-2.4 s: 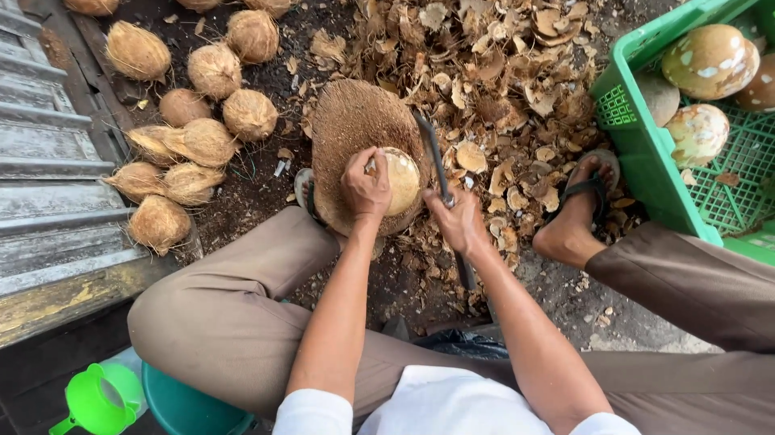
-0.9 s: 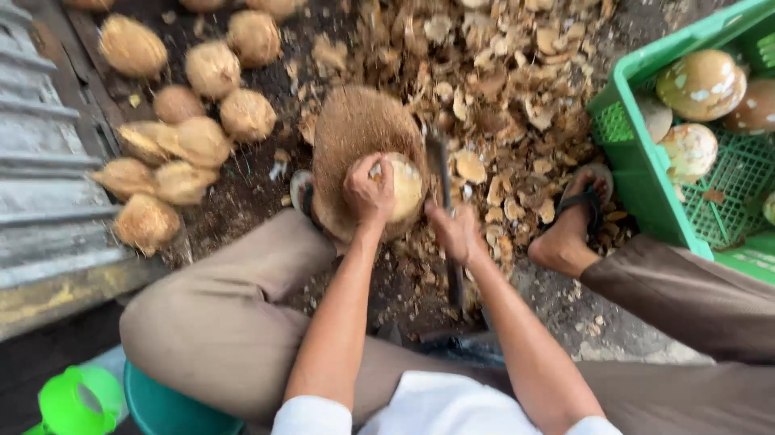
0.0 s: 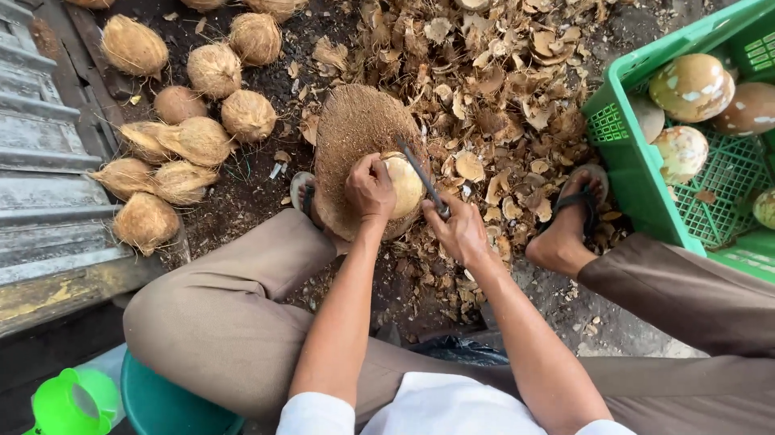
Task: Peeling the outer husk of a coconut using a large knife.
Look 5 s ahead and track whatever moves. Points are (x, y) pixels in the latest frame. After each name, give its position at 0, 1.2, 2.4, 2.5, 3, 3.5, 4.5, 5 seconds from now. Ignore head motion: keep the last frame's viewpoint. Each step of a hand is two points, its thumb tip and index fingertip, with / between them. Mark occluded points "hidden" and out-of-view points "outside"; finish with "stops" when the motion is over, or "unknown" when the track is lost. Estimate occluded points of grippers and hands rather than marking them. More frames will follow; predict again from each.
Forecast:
large dark knife: (442, 211) (447, 205) (445, 210) (446, 208) (455, 213) (456, 202) (469, 192) (455, 223)
left hand: (376, 161)/(383, 156) (395, 152)/(400, 156) (389, 154)/(393, 159) (389, 156)/(394, 157) (398, 155)/(400, 159) (395, 153)/(383, 160) (403, 153)/(392, 158) (398, 152)/(385, 160)
right hand: (423, 204)/(430, 218) (431, 202)/(430, 213) (422, 199)/(427, 213) (423, 200)/(426, 217) (434, 207)/(440, 220) (435, 195)/(436, 208) (447, 183)/(445, 196) (434, 213)/(439, 225)

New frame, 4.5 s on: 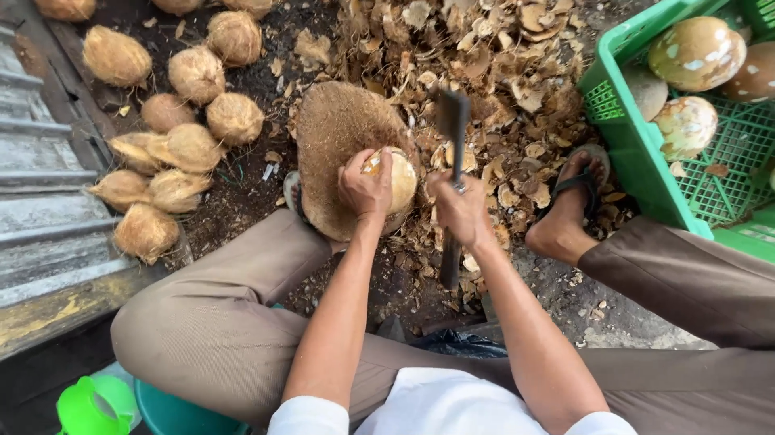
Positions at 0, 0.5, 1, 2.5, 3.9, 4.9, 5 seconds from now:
large dark knife: (455, 187) (446, 218) (460, 212) (425, 219) (441, 203) (444, 211) (448, 203)
left hand: (386, 150)/(378, 155) (382, 149)/(370, 158) (426, 200)/(400, 153) (367, 157)/(368, 157) (371, 155)/(366, 158) (364, 157)/(357, 161) (366, 156)/(360, 160)
right hand: (431, 179)/(431, 193) (424, 209)/(429, 221) (442, 215)/(441, 205) (410, 218)/(418, 231) (415, 197)/(426, 216) (421, 206)/(431, 227) (427, 193)/(431, 216)

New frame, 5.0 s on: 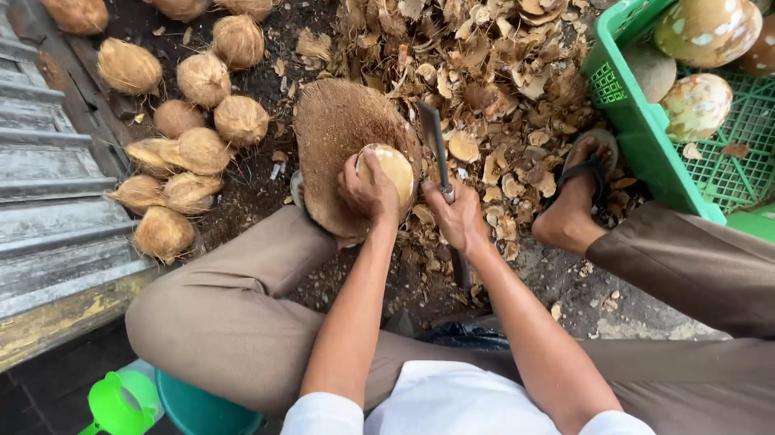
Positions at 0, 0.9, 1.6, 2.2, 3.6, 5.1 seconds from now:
large dark knife: (448, 195) (436, 206) (441, 195) (436, 198) (431, 211) (440, 212)
right hand: (426, 185)/(432, 208) (414, 204)/(421, 219) (416, 184)/(425, 206) (412, 187)/(418, 211) (408, 205)/(417, 223) (418, 204)/(426, 218)

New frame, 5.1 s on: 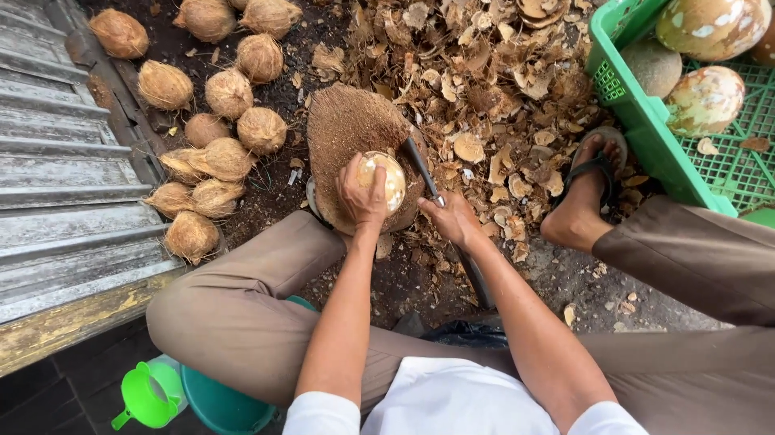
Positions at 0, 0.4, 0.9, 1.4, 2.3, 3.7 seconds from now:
pale partly shelled coconut: (377, 182) (384, 180) (386, 178) (387, 172) (387, 179) (397, 172)
left hand: (379, 164)/(360, 155) (381, 151)/(363, 153) (368, 149)/(359, 153) (370, 150)/(359, 151) (370, 155)/(362, 158) (398, 149)/(399, 152)

